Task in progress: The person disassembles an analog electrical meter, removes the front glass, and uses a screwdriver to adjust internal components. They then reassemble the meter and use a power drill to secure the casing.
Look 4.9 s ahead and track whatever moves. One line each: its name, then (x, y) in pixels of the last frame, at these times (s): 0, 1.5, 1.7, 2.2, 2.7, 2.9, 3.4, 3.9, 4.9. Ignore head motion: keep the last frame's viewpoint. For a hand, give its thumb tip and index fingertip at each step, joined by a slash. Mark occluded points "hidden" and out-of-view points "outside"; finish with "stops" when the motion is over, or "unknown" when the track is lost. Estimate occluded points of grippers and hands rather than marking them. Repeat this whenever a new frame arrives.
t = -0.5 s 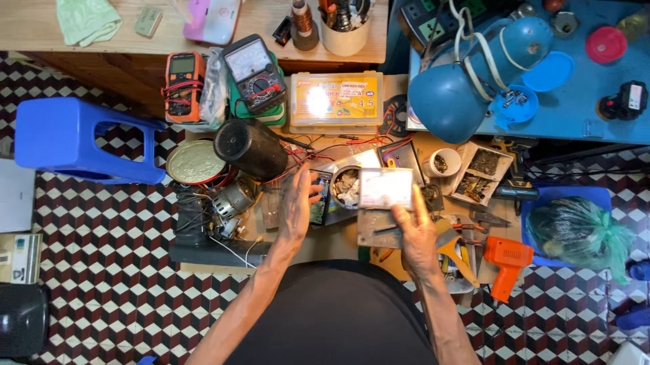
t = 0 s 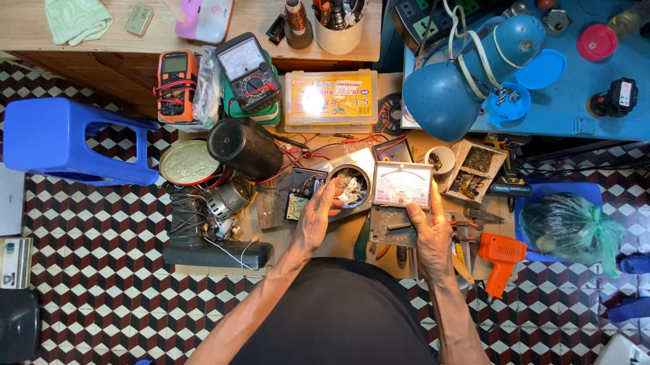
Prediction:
analog meter front housing with white dial: (399, 204) (376, 207) (376, 207) (375, 208) (371, 208) (372, 210) (351, 214) (361, 216) (319, 226)
left hand: (326, 188)/(336, 180) (330, 174)/(361, 168) (331, 173)/(365, 169) (332, 174)/(367, 171) (343, 163)/(370, 172) (344, 165)/(370, 171) (320, 172)/(350, 174) (330, 174)/(350, 174) (302, 191)/(316, 195)
right hand: (409, 207)/(423, 177) (383, 209)/(402, 178) (383, 210)/(403, 179) (384, 213)/(403, 183) (385, 223)/(402, 197) (385, 224)/(403, 198) (366, 228)/(387, 199) (370, 229)/(395, 202) (329, 243)/(348, 208)

